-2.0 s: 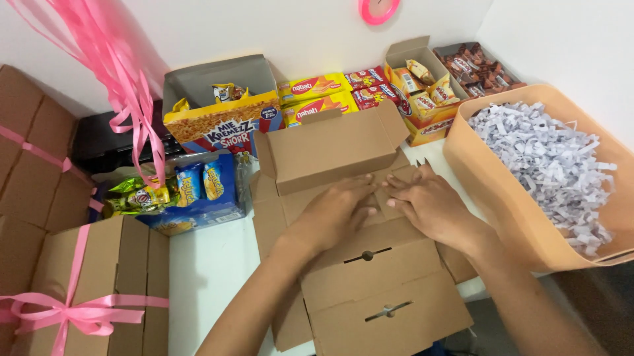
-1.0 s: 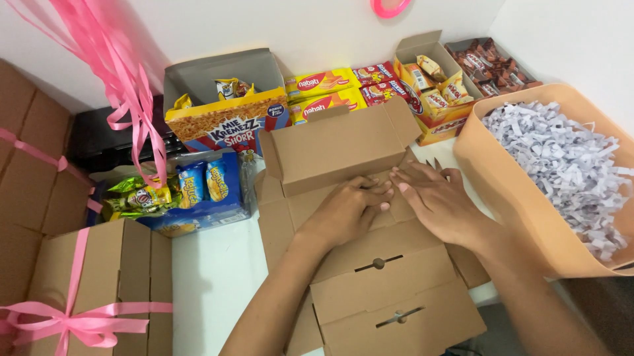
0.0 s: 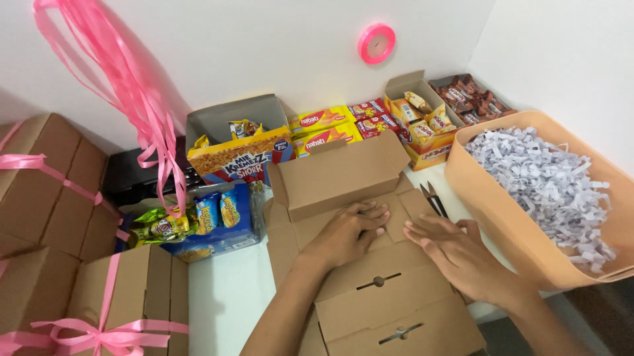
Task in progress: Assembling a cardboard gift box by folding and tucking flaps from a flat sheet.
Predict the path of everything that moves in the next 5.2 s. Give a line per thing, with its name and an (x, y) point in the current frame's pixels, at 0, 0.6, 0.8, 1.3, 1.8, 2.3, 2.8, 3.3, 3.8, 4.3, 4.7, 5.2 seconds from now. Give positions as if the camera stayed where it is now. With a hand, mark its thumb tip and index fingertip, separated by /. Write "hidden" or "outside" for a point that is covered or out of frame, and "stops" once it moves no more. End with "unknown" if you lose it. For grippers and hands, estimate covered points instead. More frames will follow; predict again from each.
left hand: (381, 232)/(391, 216) (383, 231)/(392, 218) (383, 232)/(391, 219) (383, 230)/(392, 218) (384, 232)/(393, 220) (382, 230)/(390, 218) (382, 230)/(391, 218) (382, 233)/(391, 217) (381, 232)/(386, 210) (383, 229)/(386, 212) (379, 230)/(378, 206) (381, 235)/(377, 213)
right hand: (425, 240)/(403, 231) (420, 226)/(396, 222) (427, 238)/(402, 235) (414, 212)/(390, 213) (415, 211)/(390, 211) (431, 239)/(404, 240) (420, 219)/(393, 215) (411, 211)/(392, 208) (416, 252)/(399, 236) (401, 216)/(383, 214) (408, 246)/(387, 239) (386, 214)/(391, 233)

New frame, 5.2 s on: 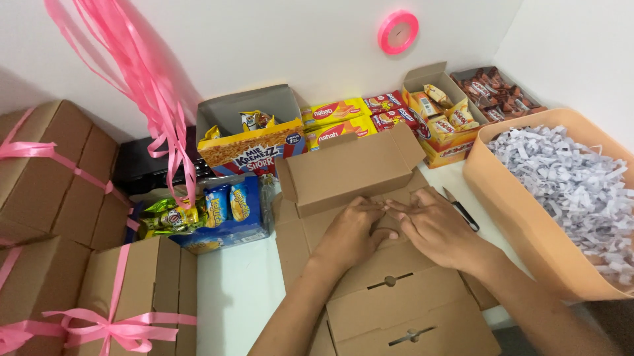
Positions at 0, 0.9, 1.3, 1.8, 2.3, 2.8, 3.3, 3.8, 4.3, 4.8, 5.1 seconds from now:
brown cardboard gift box blank: (367, 218) (367, 218) (366, 218) (366, 217) (366, 218) (366, 218) (383, 212) (378, 213) (377, 211) (369, 209) (371, 207)
left hand: (395, 235)/(391, 212) (393, 232)/(394, 211) (391, 230)/(392, 211) (391, 231)/(393, 211) (392, 232)/(393, 208) (389, 230)/(392, 210) (316, 237)/(319, 229) (305, 215)/(299, 199) (297, 215)/(295, 198) stops
right hand: (401, 213)/(404, 233) (435, 219)/(406, 210) (437, 224)/(408, 211) (411, 198)/(399, 202) (424, 237)/(410, 226) (394, 220)/(396, 205) (407, 219)/(410, 211) (405, 217)/(410, 201) (334, 309)/(332, 271) (331, 260)/(327, 253) (324, 249)/(324, 232)

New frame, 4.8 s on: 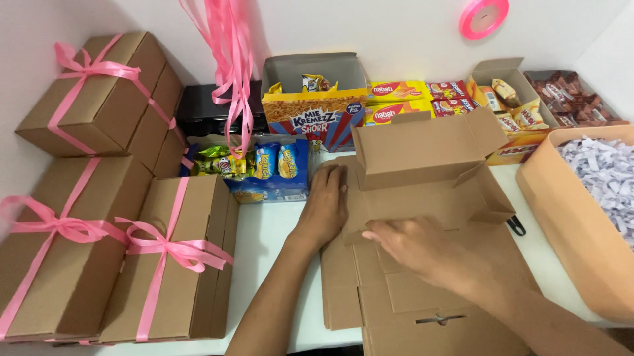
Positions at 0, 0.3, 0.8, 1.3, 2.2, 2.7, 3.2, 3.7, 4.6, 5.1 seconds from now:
left hand: (345, 184)/(344, 166) (346, 187)/(343, 166) (339, 189)/(346, 161) (343, 166)/(348, 154) (351, 179)/(360, 169) (338, 170)/(349, 164) (341, 173)/(355, 170) (366, 196)/(352, 180) (370, 191)/(356, 174) (368, 194)/(359, 186)
right hand: (375, 234)/(371, 227) (370, 222)/(371, 207) (369, 227)/(374, 216) (367, 226)/(379, 217) (339, 235)/(361, 221) (341, 216)/(356, 224) (370, 216)/(385, 232) (396, 213)/(390, 225) (385, 234)/(375, 222) (389, 232)/(376, 232)

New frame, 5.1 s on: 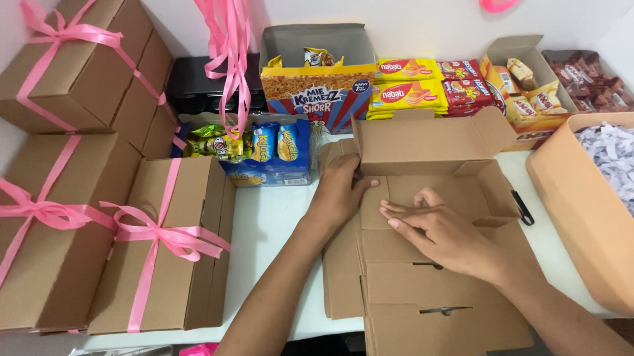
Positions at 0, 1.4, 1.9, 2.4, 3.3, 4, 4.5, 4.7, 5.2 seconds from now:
left hand: (373, 180)/(364, 171) (369, 203)/(365, 174) stops
right hand: (395, 220)/(381, 220) (396, 193)/(395, 216) (406, 227)/(381, 227) (393, 193)/(379, 196) (393, 195)/(393, 213) (404, 219)/(389, 219) (401, 215)/(396, 219) (408, 235)/(401, 238) (397, 195)/(390, 197)

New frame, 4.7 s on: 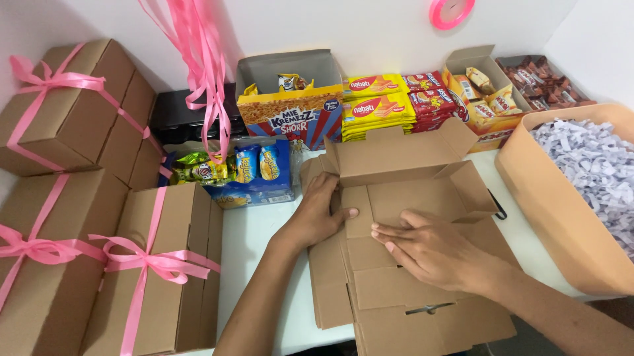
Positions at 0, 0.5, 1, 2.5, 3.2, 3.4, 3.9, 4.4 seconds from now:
left hand: (351, 211)/(344, 187) (350, 212)/(344, 186) (352, 212)/(346, 186) (348, 238)/(341, 179) (349, 240)/(343, 184) (355, 239)/(345, 189) (355, 238)/(346, 185) (350, 239)/(342, 184)
right hand: (383, 237)/(380, 241) (372, 201)/(367, 204) (386, 224)/(362, 225) (353, 228)/(351, 241) (376, 216)/(350, 221) (386, 229)/(364, 225) (376, 233)/(354, 225) (347, 203)/(342, 210)

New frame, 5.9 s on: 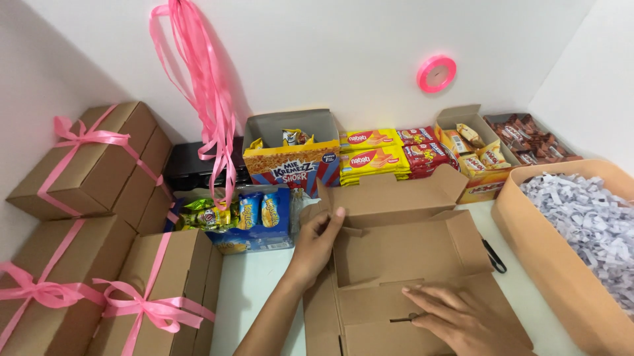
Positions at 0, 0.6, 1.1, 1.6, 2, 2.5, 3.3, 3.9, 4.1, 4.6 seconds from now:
brown cardboard gift box blank: (401, 247) (384, 224) (377, 213) (378, 214) (378, 214) (379, 210) (373, 207) (379, 210) (383, 208) (397, 216)
left hand: (341, 210)/(332, 234) (330, 212)/(326, 199) (322, 210)/(320, 201) (326, 215)/(323, 200) (326, 216)/(326, 204) (330, 221)/(326, 204) (326, 218)/(319, 199) (333, 219)/(331, 204) (335, 220)/(333, 204) (345, 234)/(338, 221)
right hand: (427, 339)/(421, 326) (393, 312)/(390, 277) (402, 285)/(416, 249) (415, 273)/(422, 240) (401, 252)/(425, 229) (390, 242)/(418, 241) (384, 250)/(396, 220) (387, 262)/(368, 244) (384, 262)/(364, 243) (349, 280)/(338, 263)

